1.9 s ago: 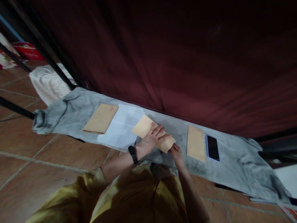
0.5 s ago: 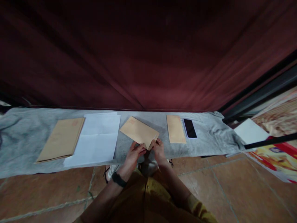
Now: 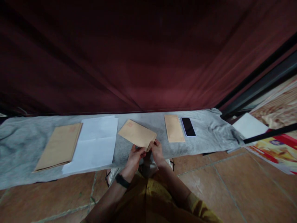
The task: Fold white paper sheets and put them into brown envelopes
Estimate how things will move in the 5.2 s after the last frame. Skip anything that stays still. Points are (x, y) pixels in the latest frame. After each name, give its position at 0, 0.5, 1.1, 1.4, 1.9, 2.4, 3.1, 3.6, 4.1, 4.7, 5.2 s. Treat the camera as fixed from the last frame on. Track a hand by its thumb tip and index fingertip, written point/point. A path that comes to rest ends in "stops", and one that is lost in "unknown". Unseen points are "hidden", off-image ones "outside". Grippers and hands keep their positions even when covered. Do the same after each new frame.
brown envelope: (138, 134) (139, 134) (139, 133) (138, 132) (139, 133) (140, 134) (140, 134) (140, 134) (139, 133) (138, 132) (145, 122)
left hand: (146, 148)/(142, 144) (143, 149)/(139, 141) (143, 152)/(144, 144) (141, 153)/(145, 147) (143, 157)/(149, 150) (149, 166)/(148, 152) (146, 169)/(146, 153) (146, 168)/(145, 154) (142, 161)/(142, 152) (142, 148)/(140, 144) (139, 140)/(140, 139)
right hand: (149, 141)/(149, 141) (156, 141)/(155, 139) (152, 150)/(148, 145) (152, 146)/(150, 146) (153, 143)/(151, 143) (147, 155)/(144, 147) (152, 155)/(150, 145) (147, 156)/(145, 147) (152, 153)/(150, 145) (150, 151)/(150, 142) (154, 139)/(150, 139)

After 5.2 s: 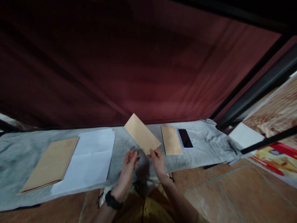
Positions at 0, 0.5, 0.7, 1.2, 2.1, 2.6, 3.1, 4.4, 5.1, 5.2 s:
brown envelope: (142, 134) (144, 144) (143, 145) stops
left hand: (136, 153)/(137, 152) (139, 156)/(139, 156) (137, 158)/(138, 157) (143, 167)/(142, 158) (143, 175)/(140, 161) (143, 175)/(140, 161) (145, 155)/(146, 147) (134, 162)/(134, 156) (138, 162)/(134, 156) (137, 162)/(133, 157)
right hand: (151, 152)/(147, 152) (145, 161)/(142, 163) (147, 162)/(144, 158) (144, 170)/(143, 159) (144, 144)/(144, 137) (143, 146)/(143, 138) (147, 164)/(145, 155) (153, 158)/(152, 152) stops

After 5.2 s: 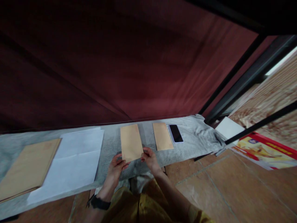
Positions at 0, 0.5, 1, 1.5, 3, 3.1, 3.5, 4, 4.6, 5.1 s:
brown envelope: (131, 142) (149, 134) (162, 135) (162, 136) stops
white paper sheet: (74, 159) (74, 159) (74, 159) (74, 159) (74, 159) (74, 159) (76, 161) (77, 160) (120, 153) (123, 152)
left hand: (128, 160)/(123, 155) (146, 151)/(144, 146) (158, 147)/(156, 145) (157, 148)/(157, 144) (157, 149)/(158, 146) (153, 153)/(153, 146) (107, 169)/(101, 160) (92, 179)/(89, 174) (143, 170)/(134, 161) unknown
right hand: (142, 154)/(142, 150) (160, 147)/(160, 143) (172, 145)/(172, 143) (173, 147)/(172, 145) (174, 150)/(173, 145) (174, 151)/(174, 146) (156, 158)/(154, 152) (140, 162)/(137, 158) (144, 149)/(143, 148) unknown

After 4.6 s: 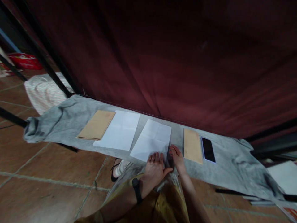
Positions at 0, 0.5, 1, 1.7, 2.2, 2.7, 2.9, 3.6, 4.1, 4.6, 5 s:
white paper sheet: (152, 141) (154, 142) (155, 142) (162, 124) (157, 143) stops

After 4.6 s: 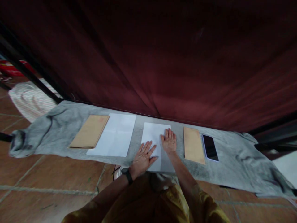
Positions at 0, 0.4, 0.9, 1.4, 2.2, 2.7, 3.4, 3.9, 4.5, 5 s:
left hand: (157, 159)/(157, 146) (157, 159)/(156, 147) (153, 156)/(151, 144) (152, 160)/(152, 147) (144, 166)/(153, 163) (143, 166)/(147, 155) (144, 154)/(145, 155) (144, 149)/(144, 150) (143, 147)/(144, 141) (143, 148)/(144, 140)
right hand: (163, 136)/(167, 130) (159, 144)/(160, 136) (162, 149)/(165, 141) (166, 155)/(168, 146) (172, 174)/(168, 162) (176, 170)/(171, 165) (176, 158)/(174, 161) (176, 151)/(174, 154) (174, 151)/(173, 146) (174, 151)/(173, 147)

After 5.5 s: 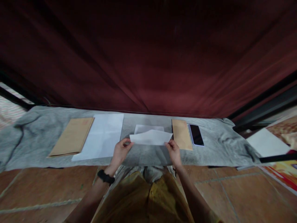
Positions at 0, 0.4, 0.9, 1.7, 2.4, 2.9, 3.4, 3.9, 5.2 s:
white paper sheet: (150, 136) (148, 147) (149, 142) (149, 138) stops
left hand: (133, 143)/(132, 143) (131, 159)/(139, 153) (134, 155)/(136, 155) (137, 141)/(134, 144) (138, 135)/(134, 138) (138, 134)/(134, 136) (138, 134)/(134, 136) (145, 136)/(144, 131) (143, 144)/(139, 135)
right hand: (166, 143)/(166, 145) (166, 160)/(159, 154) (165, 155)/(161, 154) (163, 142)/(164, 145) (162, 137)/(166, 141) (163, 136)/(166, 140) (154, 140)/(155, 133) (153, 142)/(154, 135) (144, 137)/(144, 131)

